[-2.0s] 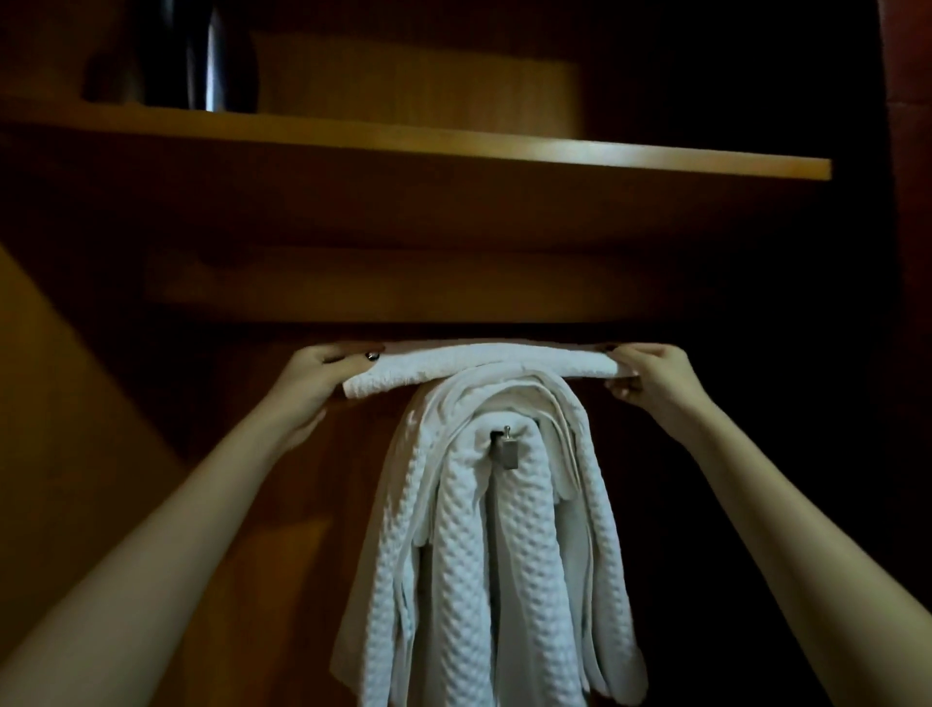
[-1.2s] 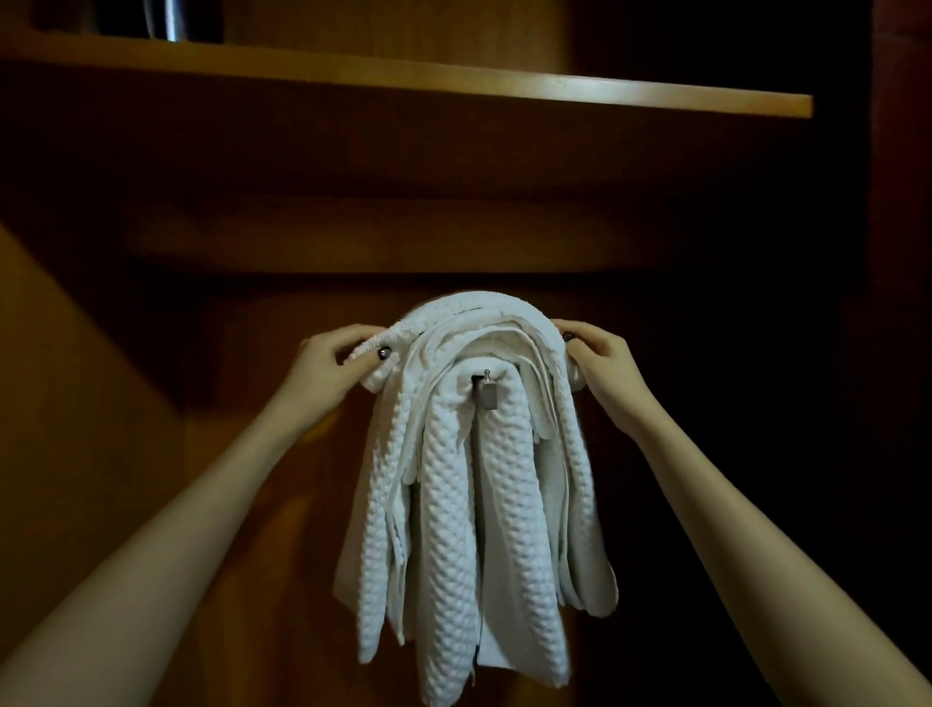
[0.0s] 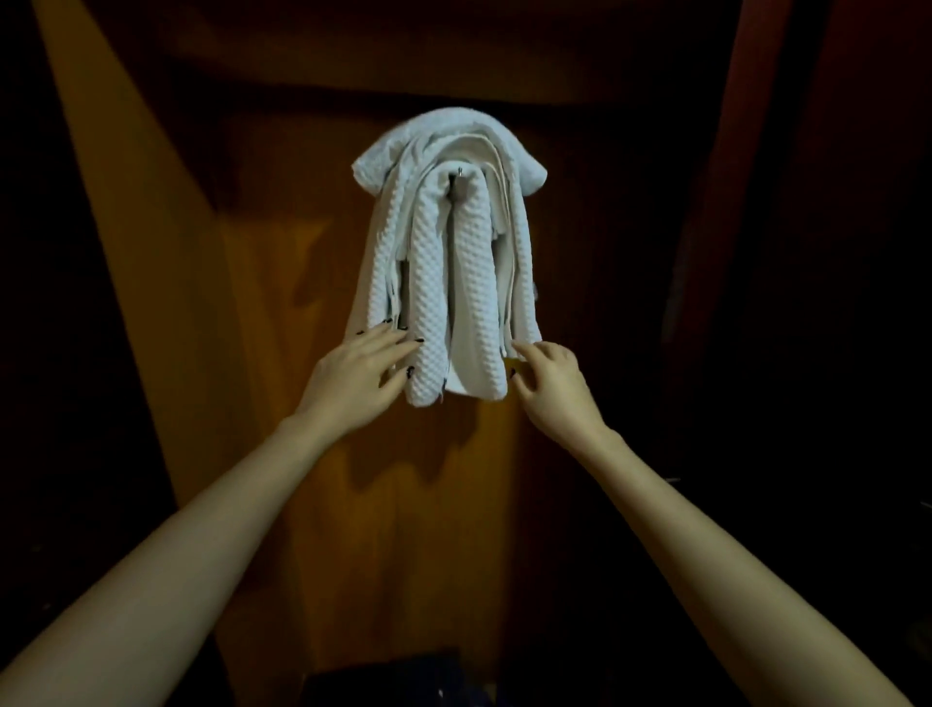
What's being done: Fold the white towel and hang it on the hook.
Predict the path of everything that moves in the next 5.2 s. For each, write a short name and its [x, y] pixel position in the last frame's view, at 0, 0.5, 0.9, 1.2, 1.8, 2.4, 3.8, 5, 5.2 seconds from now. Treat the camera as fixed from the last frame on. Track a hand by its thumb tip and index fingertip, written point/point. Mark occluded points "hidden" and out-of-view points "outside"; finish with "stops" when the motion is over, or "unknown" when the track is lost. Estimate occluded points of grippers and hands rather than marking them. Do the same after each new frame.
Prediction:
white washcloth with red flower: hidden hidden outside outside outside outside outside [369, 697] [401, 633]
left hand: [405, 367]/[415, 338] outside outside outside outside outside unknown
right hand: [515, 371]/[515, 339] outside/[460, 688] outside outside outside outside outside [456, 522]/[453, 520] [488, 496]/[479, 495]

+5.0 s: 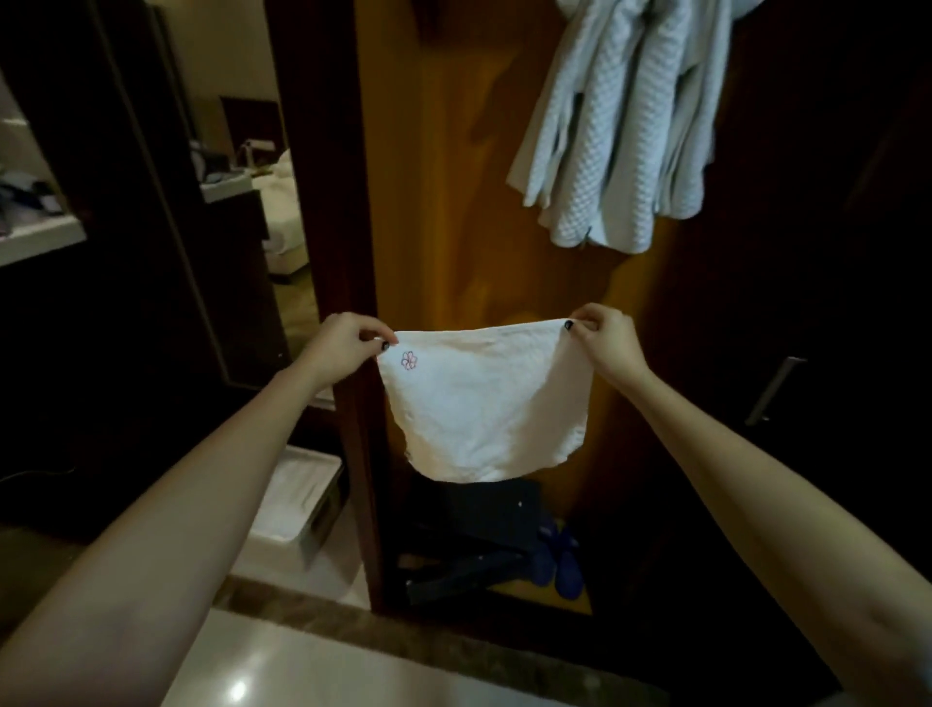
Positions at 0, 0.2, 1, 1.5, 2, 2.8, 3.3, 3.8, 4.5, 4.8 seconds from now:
white washcloth with red flower: [488, 401] [515, 375] [542, 330] [539, 353] [552, 351] [547, 340] [535, 371] [539, 383] [556, 380] [549, 386]
left hand: [380, 342]/[398, 344] [421, 305]/[437, 304] [495, 248]/[509, 242] [552, 263]/[557, 252] [557, 268]/[559, 252] [518, 256]/[517, 248] [507, 291]/[508, 281] [504, 319]/[521, 311] [533, 350]/[552, 313] [559, 337]/[568, 309]
right hand: [571, 322]/[569, 322] [603, 312]/[594, 310] [632, 274]/[620, 267] [574, 271]/[571, 272] [564, 257]/[567, 261] [596, 281]/[634, 284] [610, 313]/[617, 319] [620, 321]/[617, 321] [607, 321]/[601, 309] [589, 319]/[584, 304]

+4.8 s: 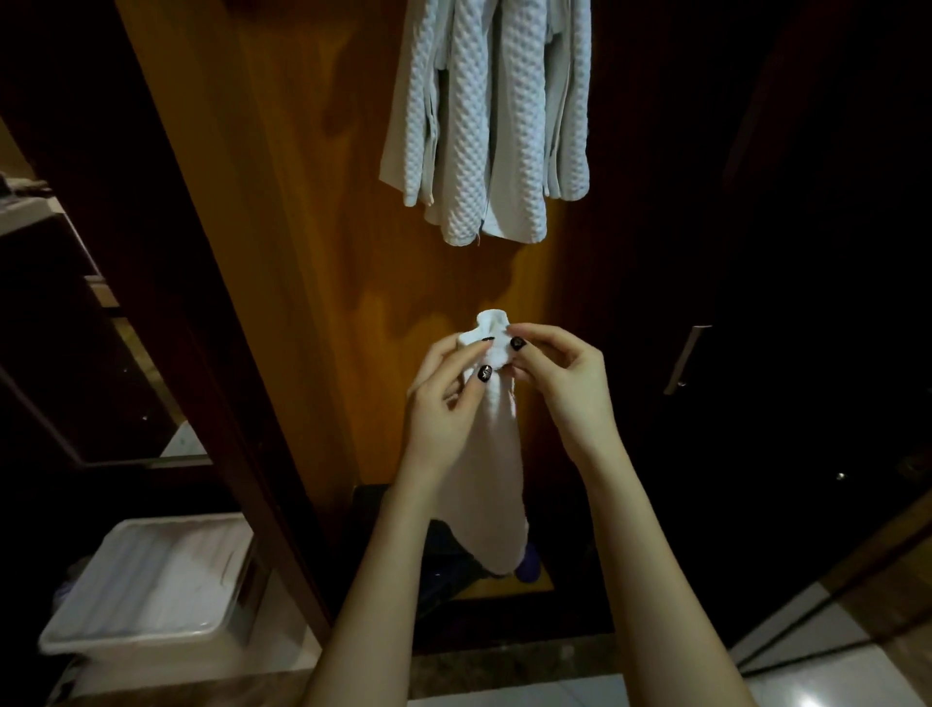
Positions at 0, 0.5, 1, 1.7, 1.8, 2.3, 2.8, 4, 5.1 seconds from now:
white washcloth with red flower: [488, 445] [472, 437] [471, 430] [529, 376] [519, 364] [508, 297] [539, 322] [570, 300] outside
left hand: [485, 370]/[489, 337] [458, 337]/[461, 321] [469, 338]/[464, 329] [526, 354]/[534, 326] [512, 335]/[517, 303] [496, 271]/[468, 224] [493, 291]/[460, 257] [501, 268]/[487, 234] outside
right hand: [514, 343]/[506, 327] [511, 339]/[489, 304] [506, 320]/[517, 314] [547, 269]/[559, 210] [535, 314]/[551, 247] [555, 383]/[577, 301] [630, 353]/[629, 324] [654, 331]/[672, 339] outside

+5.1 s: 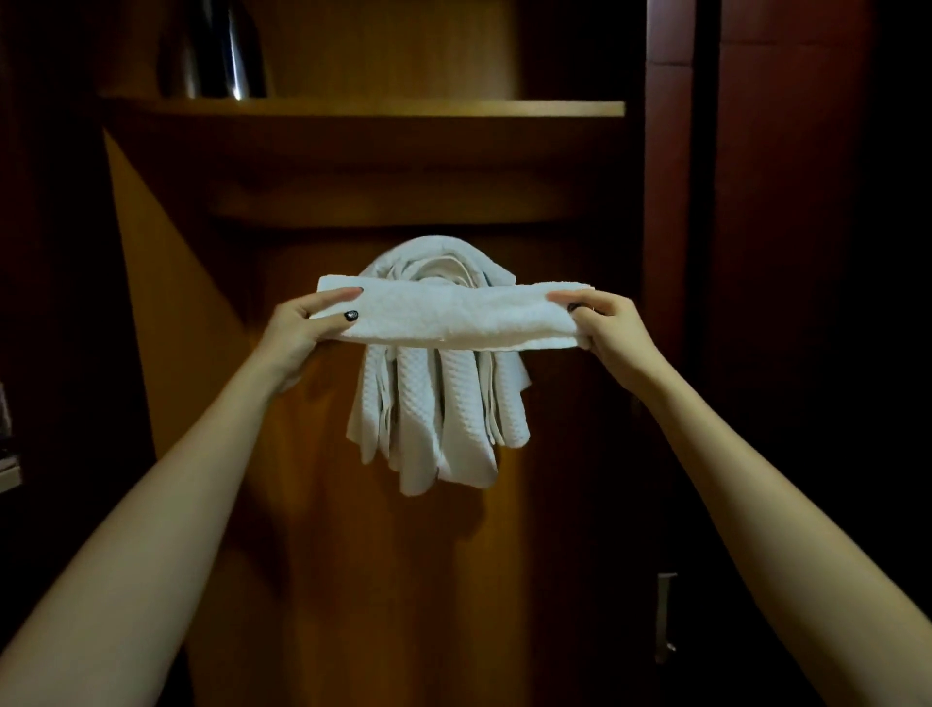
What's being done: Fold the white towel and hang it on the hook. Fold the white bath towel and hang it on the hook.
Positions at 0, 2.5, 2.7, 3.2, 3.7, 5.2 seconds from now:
white washcloth with red flower: [454, 315] [431, 246] [431, 246] [431, 246] hidden hidden
left hand: [357, 317]/[364, 289] [335, 250]/[344, 251] [332, 270]/[342, 261] [311, 455]/[314, 414] outside unknown
right hand: [579, 321]/[546, 296] [520, 228]/[515, 234] [499, 252]/[500, 233] [396, 424]/[403, 394] outside unknown

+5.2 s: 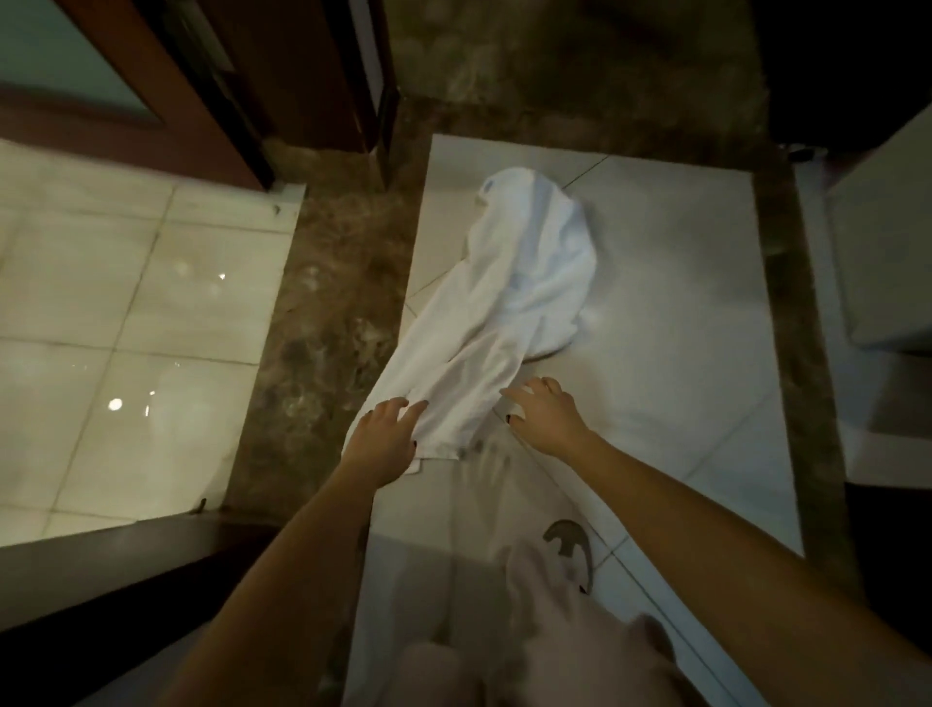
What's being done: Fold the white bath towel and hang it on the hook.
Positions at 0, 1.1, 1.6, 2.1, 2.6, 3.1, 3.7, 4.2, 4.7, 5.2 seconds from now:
white textured bath towel: [488, 313] [505, 304] [884, 208] hidden hidden hidden hidden hidden hidden hidden
left hand: [413, 439]/[421, 397] [407, 417]/[408, 420] outside unknown
right hand: [511, 416]/[503, 392] [542, 383]/[538, 391] unknown

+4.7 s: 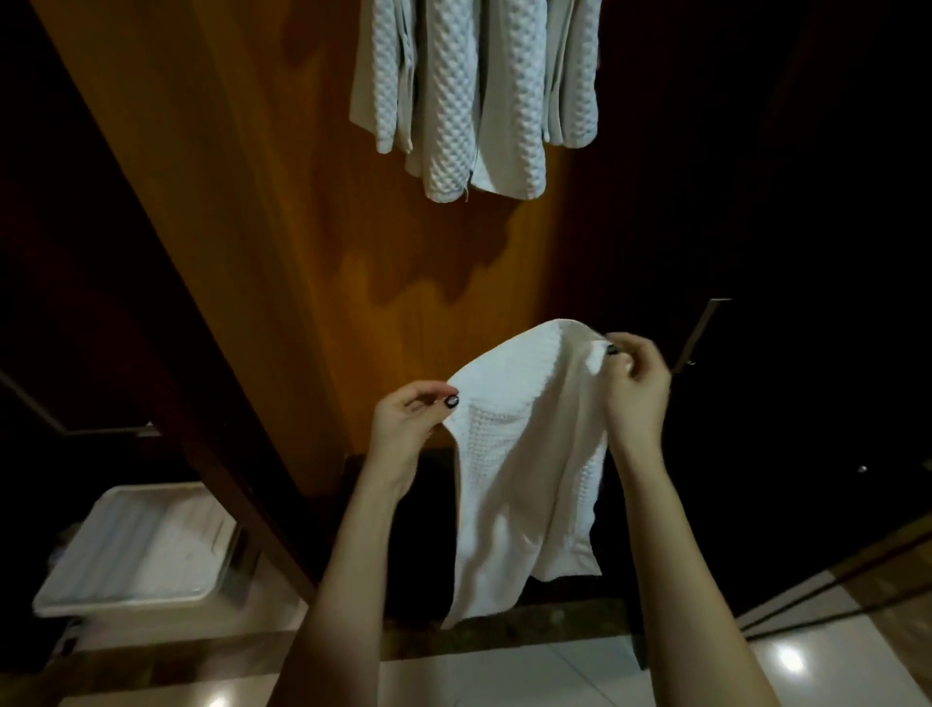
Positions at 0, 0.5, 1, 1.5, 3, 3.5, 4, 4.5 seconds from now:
white textured bath towel: [524, 459] [469, 490] [464, 461] [489, 470] [476, 505] [448, 494] [440, 448] [510, 439]
left hand: [453, 402]/[456, 389] [490, 382]/[499, 366] [465, 363]/[468, 348] [464, 366]/[467, 348] [474, 383]/[467, 377] [440, 363]/[432, 354] [393, 314]/[385, 304] [376, 333]/[375, 327]
right hand: [617, 361]/[602, 339] [536, 381]/[517, 358] [475, 376]/[479, 374] [490, 374]/[483, 363] [493, 368]/[490, 372] [482, 401]/[503, 396] [533, 413]/[559, 429] [589, 297]/[589, 297]

